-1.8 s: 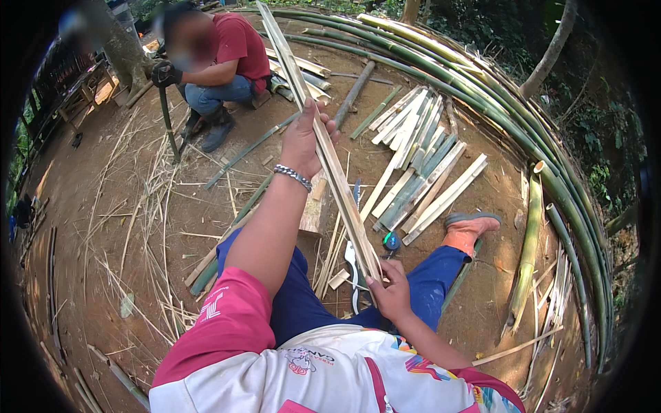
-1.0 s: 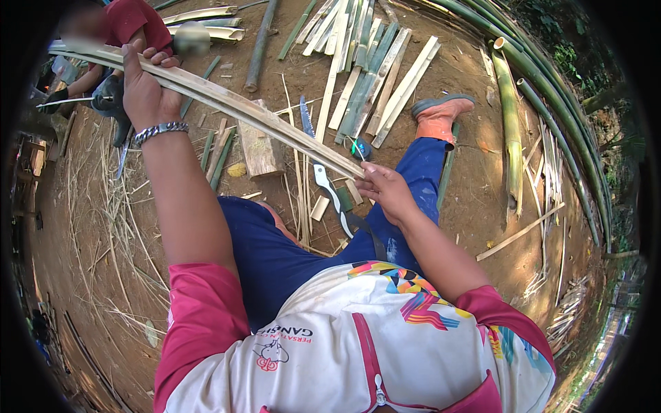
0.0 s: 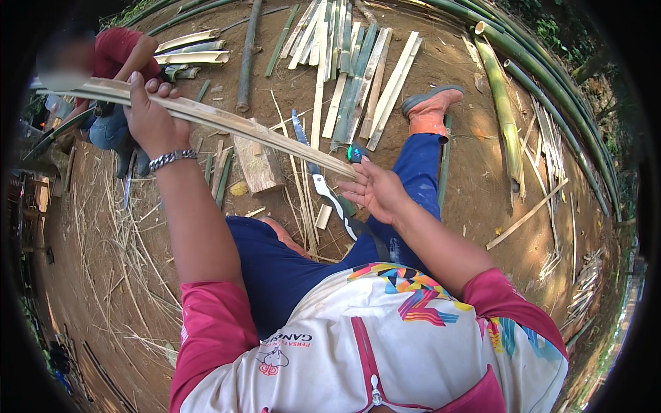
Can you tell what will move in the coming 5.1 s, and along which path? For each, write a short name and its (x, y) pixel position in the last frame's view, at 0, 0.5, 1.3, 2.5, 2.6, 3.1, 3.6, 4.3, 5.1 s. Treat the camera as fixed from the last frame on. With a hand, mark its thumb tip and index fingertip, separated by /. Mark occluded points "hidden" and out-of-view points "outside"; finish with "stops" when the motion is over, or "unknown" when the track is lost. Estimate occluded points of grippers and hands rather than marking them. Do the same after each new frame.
wide green bamboo slat with pale inner side: (212, 118) (226, 121) (232, 116) (398, 57) (405, 68) (379, 86) (202, 131) (231, 194) (232, 194)
left hand: (135, 79)/(139, 81) (111, 114)/(119, 125) (114, 125)/(122, 134) (316, 139)/(309, 114) (320, 143)/(313, 120) (330, 139)/(319, 117) (205, 144)/(196, 135) (235, 199)/(227, 197) (236, 196)/(230, 194)
right hand: (364, 159)/(352, 168) (388, 159)/(378, 130) (372, 169)/(397, 114) (390, 46)/(378, 42) (397, 56)/(386, 61) (363, 72)/(350, 84) (317, 162)/(329, 145) (278, 171)/(287, 152) (260, 151)/(258, 137)

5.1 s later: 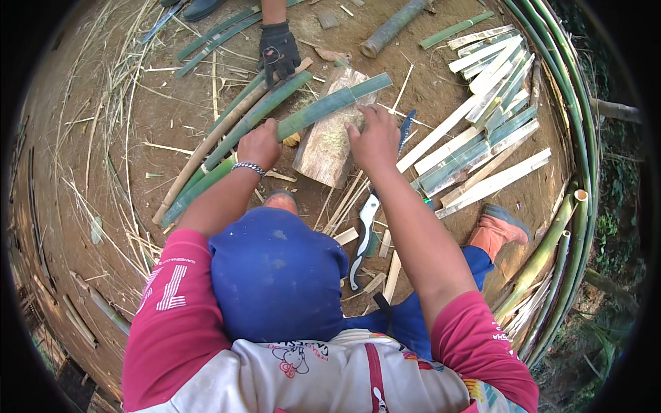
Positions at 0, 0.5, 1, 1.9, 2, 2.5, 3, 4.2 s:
folding saw with white and black handle: (370, 206) (370, 206) (370, 207) (409, 187) (402, 187) (405, 211) (398, 197) (387, 160)
small tan wooden stick: (366, 103) (374, 154) stops
right hand: (353, 127)/(365, 109) (336, 243)/(339, 239) (358, 239)/(375, 233) (398, 231)/(404, 215) (400, 227)/(408, 205) (411, 235)/(409, 225) (403, 217)/(401, 209) (394, 189)/(395, 189)

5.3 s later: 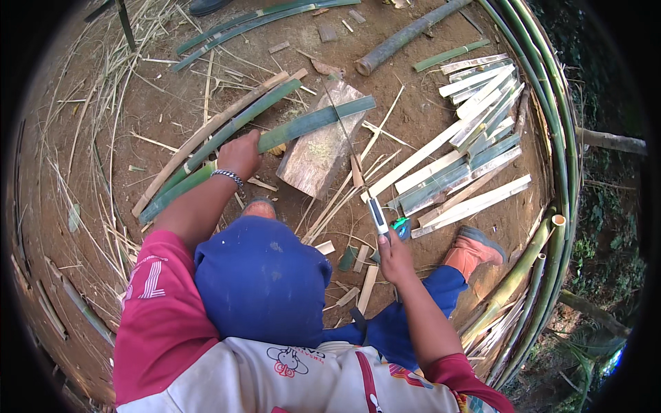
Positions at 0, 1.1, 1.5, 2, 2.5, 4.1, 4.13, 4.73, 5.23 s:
wide green bamboo slat with pale inner side: (256, 145) (249, 162) (249, 163) (252, 162) (250, 159) stops
folding saw with white and black handle: (376, 211) (357, 224) (366, 240) (345, 176) (338, 160) (360, 242) (356, 228) (338, 158) (337, 155)
left hand: (257, 153)/(253, 142) (265, 163)/(261, 153) (268, 166)/(264, 154) (268, 164)/(265, 154) stops
right hand: (380, 237)/(381, 233) (362, 247)/(364, 245) (368, 253)/(369, 253) (353, 215)/(354, 221) (347, 198)/(352, 206) (359, 259)/(363, 254) (356, 245)/(360, 243) (345, 194)/(348, 203) (343, 192)/(346, 198)

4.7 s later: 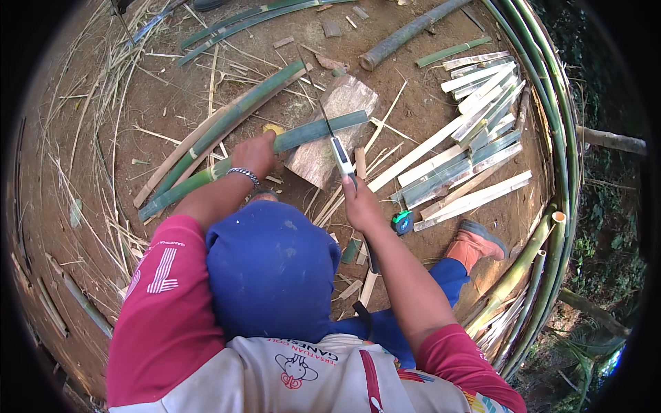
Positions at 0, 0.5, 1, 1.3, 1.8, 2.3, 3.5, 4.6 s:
folding saw with white and black handle: (340, 152) (340, 149) (343, 173) (353, 198) (355, 192) (359, 211) (343, 183) (337, 155)
right hand: (348, 187)/(350, 196) (346, 184)/(348, 191) (351, 206)/(353, 211) (356, 224)/(358, 226) (361, 218)/(365, 225) (364, 236)/(368, 243) (350, 211)/(353, 217) (343, 184)/(341, 196)

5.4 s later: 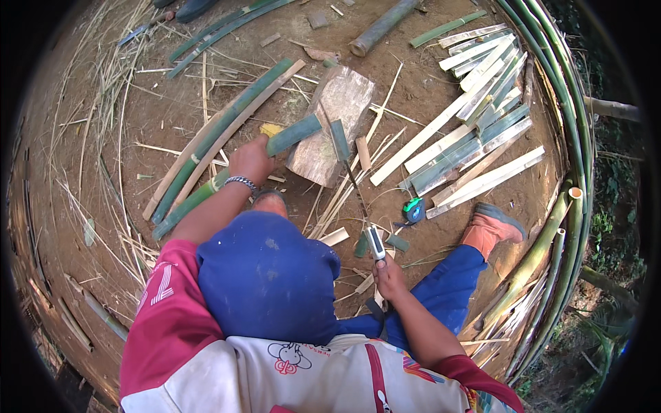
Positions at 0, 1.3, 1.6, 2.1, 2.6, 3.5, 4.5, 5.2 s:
wide green bamboo slat with pale inner side: (243, 165) (227, 204) (228, 210) (92, 193) (87, 141) (84, 138) (121, 141) (126, 147)
folding saw with white and black handle: (373, 239) (463, 143) (444, 144) (331, 213) (378, 240) (392, 216) (357, 222) (357, 222)
left hand: (270, 156)/(263, 148) (253, 226)/(236, 210) (250, 234)/(239, 213) (86, 198)/(128, 183) (92, 78)/(100, 75) (116, 74)/(103, 66) (127, 124)/(124, 108) (151, 148)/(151, 141)
right hand: (376, 259)/(373, 260) (307, 210)/(336, 165) (310, 219)/(323, 196) (310, 248)/(320, 236) (363, 256)/(369, 250) (370, 236)/(380, 230) (371, 202)/(384, 191) (399, 161)/(407, 150)

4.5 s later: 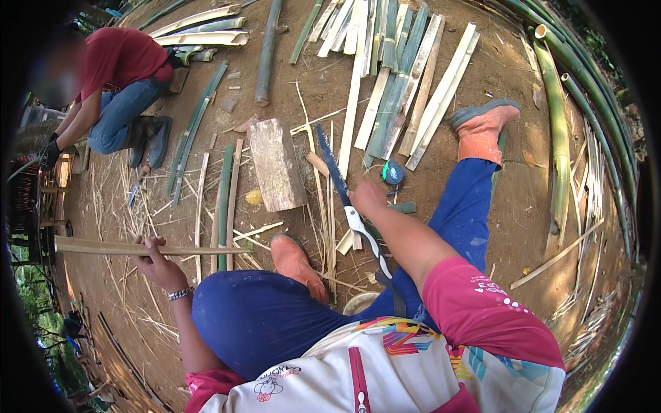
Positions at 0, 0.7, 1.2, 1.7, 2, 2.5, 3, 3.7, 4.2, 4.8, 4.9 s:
wide green bamboo slat with pale inner side: (150, 250) (161, 257) (119, 206) (180, 162) (245, 166) (220, 152) (227, 194) (222, 146) (235, 134) (288, 110) (295, 111)
long narrow bamboo slat: (354, 93) (356, 88) (389, 89) (419, 45) (311, 77) (193, 196) (221, 246) (213, 204) (226, 191) (258, 148) (270, 147)
left hand: (147, 240)/(143, 235) (175, 250)/(175, 247) (116, 204)/(127, 185) (100, 154)/(185, 95) (184, 136)/(261, 112) (190, 143)/(235, 127) (158, 162)/(211, 122) (157, 154)/(194, 113) (185, 154)/(206, 117) (295, 190)/(303, 161) (310, 193)/(319, 172)
right hand: (352, 194)/(358, 178) (354, 147)/(355, 134) (382, 130)/(379, 129) (414, 208)/(416, 181) (399, 272)/(405, 238) (356, 283)/(351, 250) (328, 289)/(306, 249) (358, 254)/(352, 242) (359, 246)/(355, 233) (364, 242)/(361, 232) (365, 241)/(362, 232)

